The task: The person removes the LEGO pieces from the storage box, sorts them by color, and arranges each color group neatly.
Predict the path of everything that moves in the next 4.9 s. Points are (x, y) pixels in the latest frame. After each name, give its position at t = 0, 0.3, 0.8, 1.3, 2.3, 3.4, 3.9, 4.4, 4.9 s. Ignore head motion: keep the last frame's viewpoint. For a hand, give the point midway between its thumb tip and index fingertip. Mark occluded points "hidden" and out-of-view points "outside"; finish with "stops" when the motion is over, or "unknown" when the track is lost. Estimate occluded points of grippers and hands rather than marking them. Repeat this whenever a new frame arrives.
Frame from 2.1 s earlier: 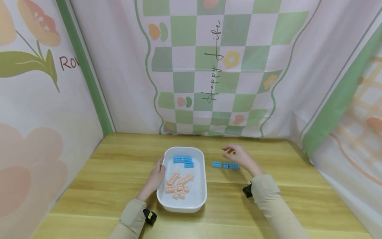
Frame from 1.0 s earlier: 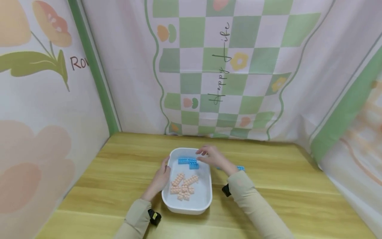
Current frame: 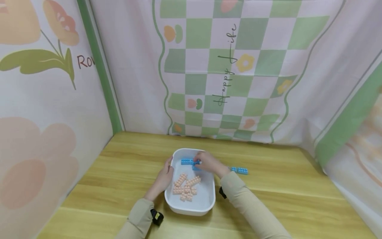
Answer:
blue LEGO brick: (196, 168) (196, 168) (195, 168) (196, 169) (194, 163) (207, 156) (217, 153) (230, 153) (242, 157)
right hand: (202, 165) (203, 166) (204, 167) (206, 169) (202, 163) (217, 156) (228, 154) (241, 154) (252, 158)

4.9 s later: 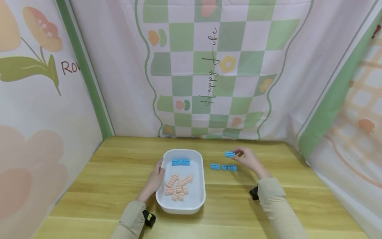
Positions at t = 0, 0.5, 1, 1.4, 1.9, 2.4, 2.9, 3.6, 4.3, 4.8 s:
blue LEGO brick: (230, 154) (239, 159) (243, 162) (245, 166) (244, 168) stops
right hand: (240, 155) (249, 159) (254, 163) (254, 166) (254, 169) (253, 169) (253, 169) (253, 168) (251, 159) (235, 150)

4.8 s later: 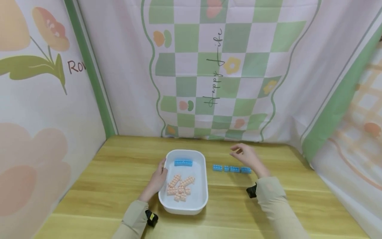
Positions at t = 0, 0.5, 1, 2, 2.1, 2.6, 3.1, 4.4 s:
right hand: (239, 151) (222, 147) (207, 149) (193, 155) (193, 156) (192, 158) (193, 161) (197, 164)

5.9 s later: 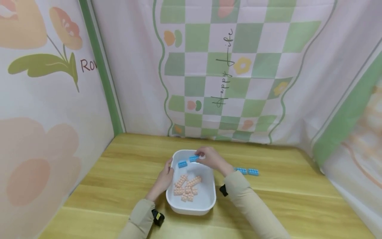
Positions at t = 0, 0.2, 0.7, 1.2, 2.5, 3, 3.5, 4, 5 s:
blue LEGO brick: (194, 159) (200, 156) (221, 154) (238, 156) (262, 168) (266, 169) (266, 171) stops
right hand: (203, 158) (209, 156) (231, 154) (248, 156) (273, 170) (275, 170) (276, 172) (276, 173) (274, 175)

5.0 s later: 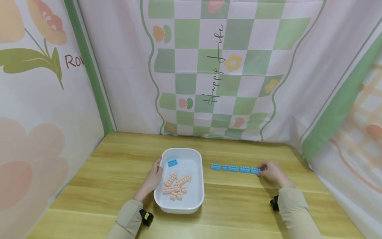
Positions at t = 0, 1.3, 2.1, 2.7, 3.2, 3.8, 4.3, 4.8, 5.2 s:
right hand: (265, 172) (254, 155) (220, 149) (196, 151) (188, 154) (185, 157) (185, 163) stops

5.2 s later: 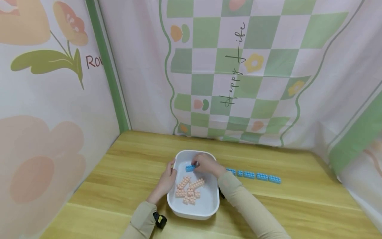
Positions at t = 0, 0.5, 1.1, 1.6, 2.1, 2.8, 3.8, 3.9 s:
blue LEGO brick: (190, 168) (193, 164) (209, 158) (239, 158) (263, 160) (287, 173) (290, 181) (290, 181)
right hand: (201, 168) (202, 163) (220, 158) (251, 160) (274, 162) (298, 175) (304, 184) (303, 184)

